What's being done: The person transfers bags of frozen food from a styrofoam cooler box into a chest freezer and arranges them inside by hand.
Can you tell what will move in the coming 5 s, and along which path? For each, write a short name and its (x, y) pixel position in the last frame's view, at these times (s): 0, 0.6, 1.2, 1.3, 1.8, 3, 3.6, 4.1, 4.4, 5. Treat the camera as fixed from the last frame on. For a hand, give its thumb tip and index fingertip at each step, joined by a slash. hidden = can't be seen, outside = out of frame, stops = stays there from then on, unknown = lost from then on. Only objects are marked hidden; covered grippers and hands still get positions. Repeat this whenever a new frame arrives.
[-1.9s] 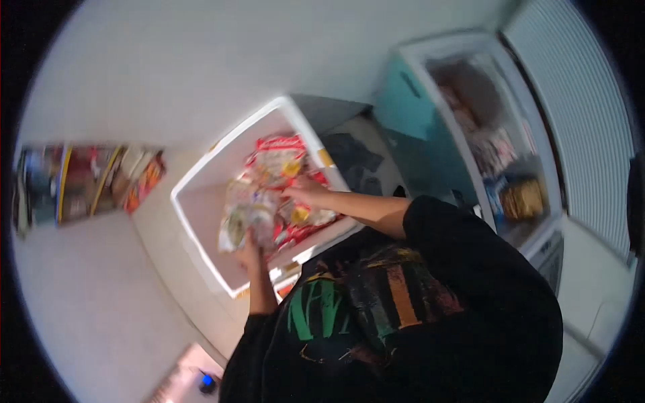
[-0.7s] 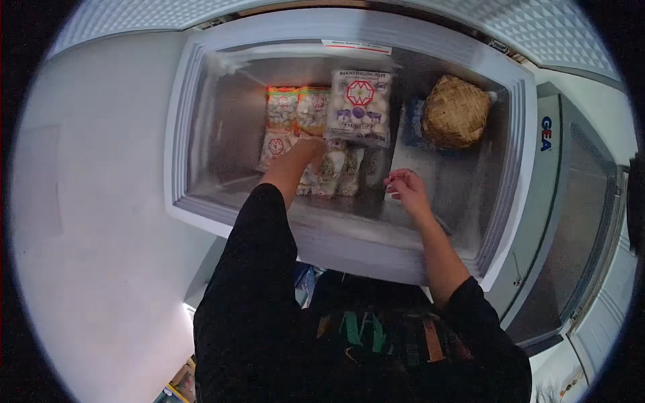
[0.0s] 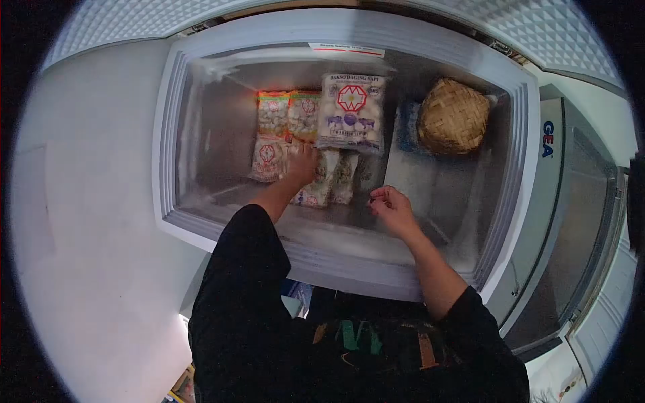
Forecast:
red Uenaaak meatball bag: (221, 338) (221, 338) (221, 338) (221, 338) (221, 338) (221, 338) (220, 340) (208, 371) (220, 377) outside
left hand: (313, 176)/(312, 148) (309, 170)/(280, 149) (310, 172)/(290, 167) (309, 168)/(290, 162) (308, 170)/(279, 149) (226, 353)/(221, 345) (240, 338)/(241, 341) (229, 356)/(229, 357) (241, 365)/(243, 367) (257, 347)/(243, 339)
right hand: (373, 203)/(374, 197) (365, 215)/(367, 211) (361, 204)/(364, 200) (362, 204)/(364, 200) (369, 203)/(373, 199) (282, 269)/(271, 239) (248, 345)/(232, 334) (238, 359)/(220, 344) (241, 347)/(220, 338) (242, 346)/(220, 337)

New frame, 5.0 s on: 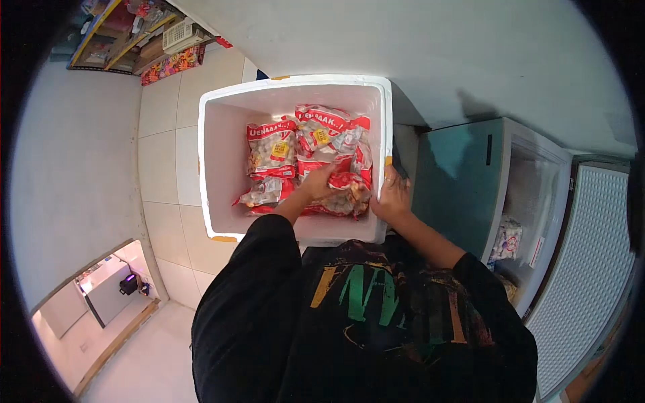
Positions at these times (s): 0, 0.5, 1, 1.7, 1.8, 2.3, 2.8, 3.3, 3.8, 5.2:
red Uenaaak meatball bag: (338, 189) (291, 163) (312, 169) (310, 162) (307, 158) (310, 189) (320, 158) (494, 234) (514, 269) (548, 262)
left hand: (338, 193)/(336, 166) (269, 156)/(262, 149) (288, 155)/(286, 149) (318, 181)/(312, 182) (318, 184)/(311, 180) (304, 200)/(303, 182) (300, 170)/(296, 161) (502, 245)/(494, 214) (514, 242)/(514, 236) (563, 269)/(565, 260)
right hand: (376, 195)/(389, 165) (341, 192)/(361, 155) (324, 186)/(328, 163) (333, 188)/(340, 175) (333, 187)/(334, 176) (343, 199)/(334, 186) (348, 189)/(370, 152) (485, 260)/(493, 237) (509, 303)/(518, 289) (526, 281)/(531, 275)

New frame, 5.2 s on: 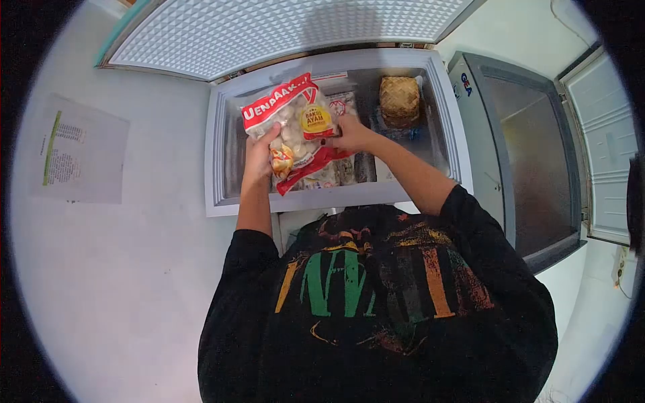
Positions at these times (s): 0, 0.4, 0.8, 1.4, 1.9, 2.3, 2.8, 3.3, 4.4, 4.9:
red Uenaaak meatball bag: (292, 131) (284, 112) (309, 146) (316, 167) (290, 137) (228, 222) (288, 333) hidden hidden hidden
left hand: (278, 125)/(277, 116) (261, 106)/(254, 94) (294, 139)/(281, 131) (305, 160)/(296, 155) (272, 129)/(263, 125) (207, 235)/(202, 234) (291, 348)/(294, 354) (248, 309)/(243, 314) (343, 115)/(330, 114) (314, 166)/(308, 161)
right hand: (322, 142)/(324, 127) (305, 112)/(302, 98) (322, 132)/(328, 128) (326, 166)/(333, 163) (305, 130)/(305, 129) (350, 136)/(350, 137) (321, 153)/(321, 154) (352, 155)/(352, 156) (355, 120)/(369, 119) (361, 147)/(370, 147)

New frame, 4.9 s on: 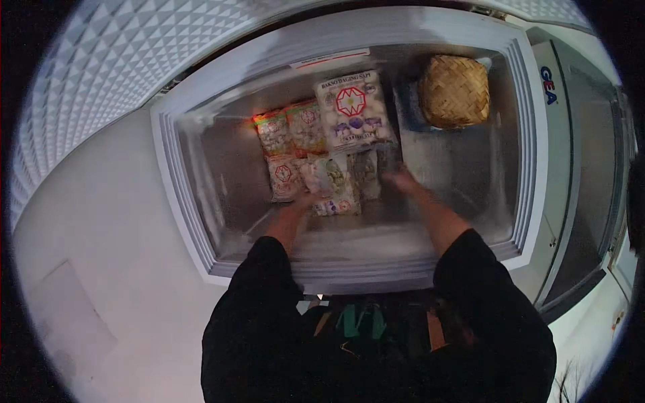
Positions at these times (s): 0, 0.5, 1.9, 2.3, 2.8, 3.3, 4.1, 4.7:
clear frozen food bag with green label: (329, 176) (330, 174) (317, 178) (316, 180) (320, 187) (320, 187) hidden hidden
left hand: (316, 187)/(307, 174) (328, 195)/(326, 185) (310, 188)/(300, 181) (318, 188)/(296, 173) (331, 188)/(333, 178) (337, 212)/(343, 176) (510, 353)/(509, 356) (453, 311)/(451, 309)
right hand: (380, 174)/(391, 161) (348, 183)/(350, 184) (376, 180)/(379, 176) (377, 179)/(386, 174) (379, 192)/(385, 184) (431, 259)/(423, 258) (475, 352)/(474, 348) (431, 326)/(429, 325)

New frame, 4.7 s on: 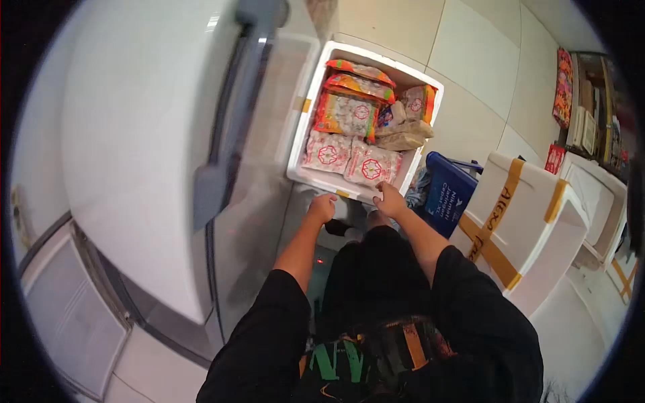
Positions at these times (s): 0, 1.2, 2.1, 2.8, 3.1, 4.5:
white meatball bag with red logo: (372, 166) (375, 179) (378, 171) (373, 173) (382, 173) (313, 352)
left hand: (332, 203)/(335, 198) (370, 190)/(363, 171) (359, 169)/(347, 156) (362, 157)/(363, 153) (378, 159)/(374, 154) (312, 371)/(312, 354)
right hand: (376, 198)/(379, 186) (390, 189)/(391, 159) (385, 182)/(388, 173) (383, 182)/(384, 175) (390, 185)/(393, 173) (294, 348)/(296, 342)

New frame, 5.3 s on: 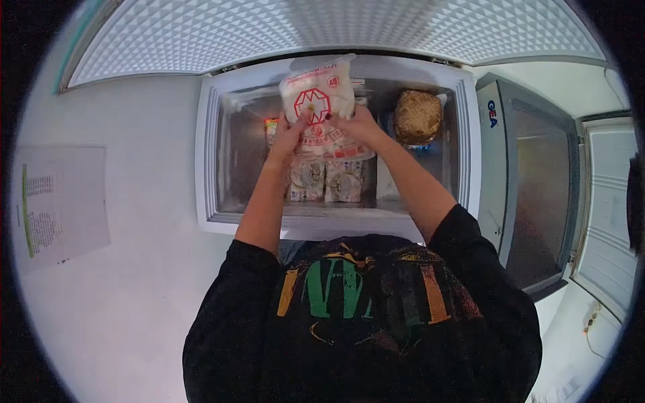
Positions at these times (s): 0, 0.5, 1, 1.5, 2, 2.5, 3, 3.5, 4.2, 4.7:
clear frozen food bag with green label: (307, 179) (307, 179) (307, 179) (307, 179) (307, 179) (304, 174) (307, 168) (305, 167) (289, 171) (289, 171)
white meatball bag with red logo: (317, 107) (319, 168) (345, 144) (344, 173) (265, 164) (277, 172) (273, 172) (273, 173) (255, 169) (255, 169)
left hand: (304, 112)/(303, 109) (308, 166)/(295, 164) (339, 143)/(325, 137) (333, 179)/(323, 175) (262, 168)/(250, 159) (278, 180)/(269, 172) (289, 157)/(284, 150) (286, 159)/(284, 155) (290, 174)/(288, 156) (289, 85)/(294, 82)
right hand: (329, 122)/(334, 115) (334, 174)/(337, 168) (356, 160)/(361, 151) (359, 186)/(359, 182) (316, 181)/(317, 176) (305, 179)/(297, 169) (298, 171)/(291, 165) (305, 172)/(296, 163) (339, 155)/(334, 159) (376, 123)/(376, 124)

